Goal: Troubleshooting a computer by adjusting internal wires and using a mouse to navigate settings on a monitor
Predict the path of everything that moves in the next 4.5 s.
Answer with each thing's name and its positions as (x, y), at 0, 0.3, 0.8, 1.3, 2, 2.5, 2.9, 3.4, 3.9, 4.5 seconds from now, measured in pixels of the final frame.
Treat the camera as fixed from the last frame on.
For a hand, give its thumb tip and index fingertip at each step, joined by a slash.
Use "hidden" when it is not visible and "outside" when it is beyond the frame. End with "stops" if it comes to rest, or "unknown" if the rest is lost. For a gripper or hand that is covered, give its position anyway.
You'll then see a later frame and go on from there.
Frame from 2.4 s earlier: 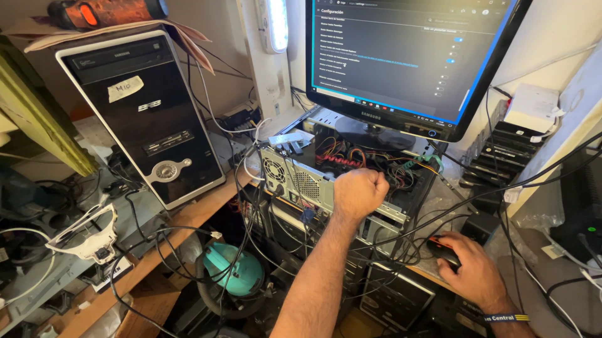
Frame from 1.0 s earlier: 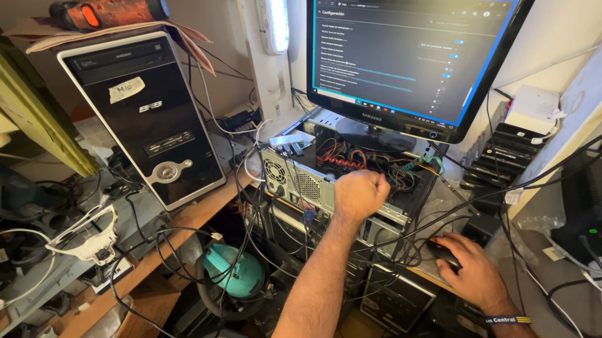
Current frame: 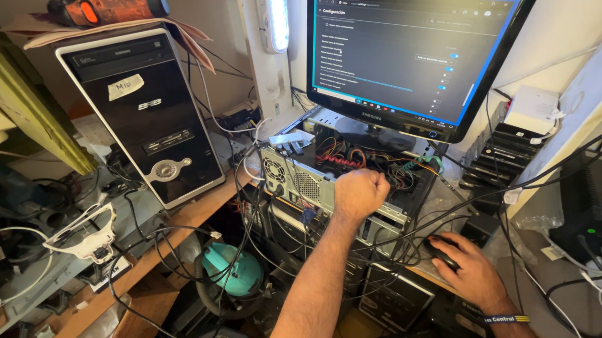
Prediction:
right hand: (437, 260)/(432, 242) (436, 260)/(431, 242) (436, 260)/(431, 242) (437, 260)/(432, 242) (442, 253)/(438, 235) (442, 252)/(438, 234) (443, 253)/(438, 235) (443, 254)/(439, 235) (442, 260)/(444, 236) (435, 258)/(430, 240)

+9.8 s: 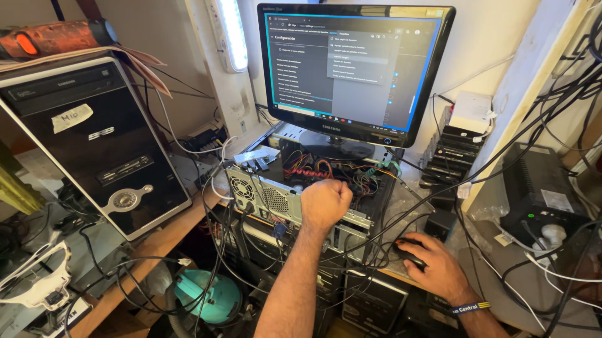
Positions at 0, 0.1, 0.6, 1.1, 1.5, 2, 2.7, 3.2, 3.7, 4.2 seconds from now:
right hand: (409, 261)/(398, 246) (409, 260)/(399, 246) (409, 259)/(400, 243) (409, 260)/(399, 243) (410, 259)/(401, 241) (409, 258)/(401, 241) (405, 257)/(400, 240) (411, 258)/(403, 238) (412, 259)/(410, 238) (410, 257)/(401, 240)

